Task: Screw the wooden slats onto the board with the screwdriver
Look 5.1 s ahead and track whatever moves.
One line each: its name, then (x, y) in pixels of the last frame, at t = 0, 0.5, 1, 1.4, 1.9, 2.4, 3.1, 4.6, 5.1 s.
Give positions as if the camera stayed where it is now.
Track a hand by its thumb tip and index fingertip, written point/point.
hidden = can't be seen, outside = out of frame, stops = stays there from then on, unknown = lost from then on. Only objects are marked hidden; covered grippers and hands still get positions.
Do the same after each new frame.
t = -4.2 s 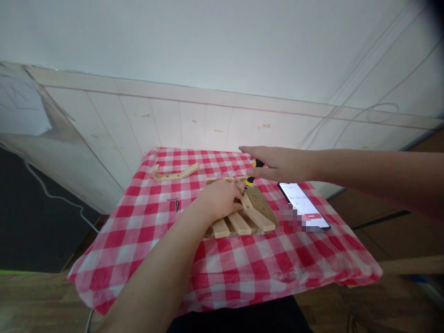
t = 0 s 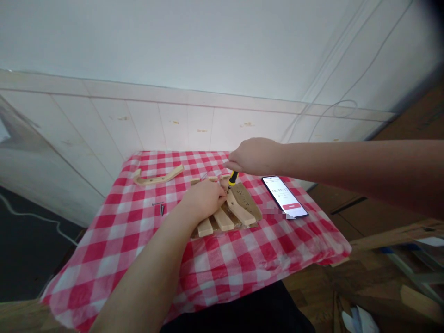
left hand: (225, 198)/(223, 204) (225, 198)/(223, 204) (225, 198)/(223, 203) (226, 198)/(222, 204) (225, 198)/(222, 204) (225, 198)/(222, 203) (225, 197)/(222, 203) (216, 170)/(217, 175) (179, 164)/(182, 171)
right hand: (226, 165)/(238, 169) (224, 170)/(239, 168) (227, 168)/(244, 170) (233, 169)/(247, 170) (236, 176)/(246, 180) (231, 163)/(249, 167) (231, 170)/(237, 166) (246, 177)/(250, 174) (248, 178)/(246, 171)

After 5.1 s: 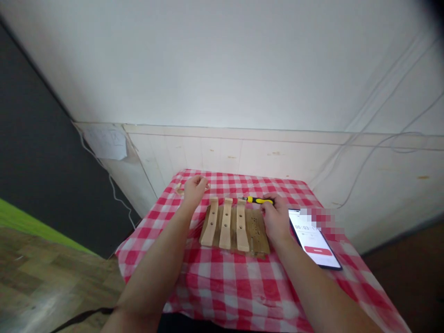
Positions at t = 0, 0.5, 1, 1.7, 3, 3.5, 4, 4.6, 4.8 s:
yellow and black screwdriver: (257, 201) (265, 189) (262, 192) stops
left hand: (206, 181)/(208, 186) (209, 195)/(204, 200) (194, 216)/(193, 215) (197, 211)/(197, 212) (241, 223)/(244, 227) (244, 224)/(243, 226) (244, 224)/(240, 230) (243, 223)/(241, 227) (244, 223)/(243, 228)

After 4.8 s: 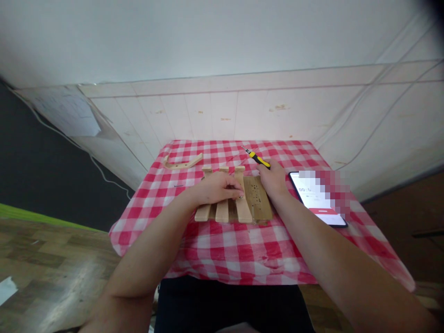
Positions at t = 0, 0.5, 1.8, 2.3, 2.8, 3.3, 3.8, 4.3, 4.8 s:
yellow and black screwdriver: (258, 159) (257, 159) (256, 160) (255, 158) (266, 166) (253, 180) (254, 187) (252, 198) (256, 193)
right hand: (259, 165)/(258, 163) (259, 166)/(258, 164) (258, 166)/(258, 165) (258, 164)/(257, 164) (266, 161)/(269, 163) (250, 182)/(256, 184) (247, 191)/(254, 192) (246, 204)/(252, 199) (246, 196)/(261, 198)

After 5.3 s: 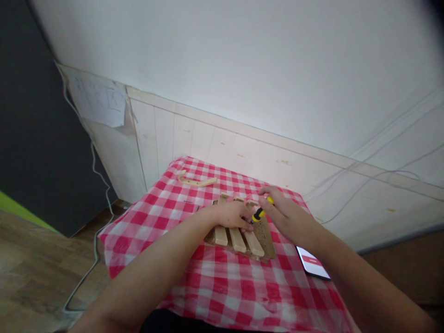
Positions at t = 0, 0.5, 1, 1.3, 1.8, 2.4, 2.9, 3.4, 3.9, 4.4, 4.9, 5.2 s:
right hand: (260, 201)/(256, 196) (264, 203)/(275, 210) (264, 207)/(276, 215) (273, 209)/(262, 204) (274, 210)/(267, 208) (269, 211)/(271, 217) (261, 209)/(255, 207) (261, 211)/(252, 200) (264, 202)/(261, 198) (259, 209)/(255, 205) (253, 196)/(259, 200) (260, 210)/(269, 215)

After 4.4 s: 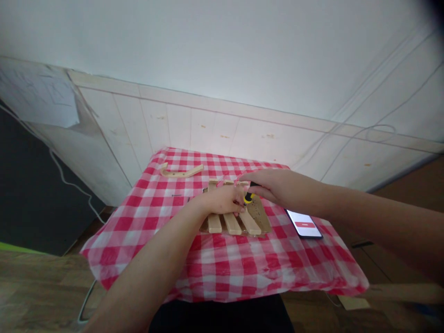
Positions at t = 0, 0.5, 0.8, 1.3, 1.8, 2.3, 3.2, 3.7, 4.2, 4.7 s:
yellow and black screwdriver: (249, 195) (249, 189) (253, 195) (255, 193) (255, 197) (254, 194) (252, 195) (256, 194) (258, 196) (251, 195)
right hand: (248, 189)/(244, 186) (241, 177)/(247, 180) (249, 190)/(259, 193) (252, 181)/(275, 188) (252, 188)/(270, 192) (250, 189)/(264, 193) (246, 193)/(253, 195) (252, 190)/(253, 191) (253, 186)/(262, 192) (247, 184)/(269, 191)

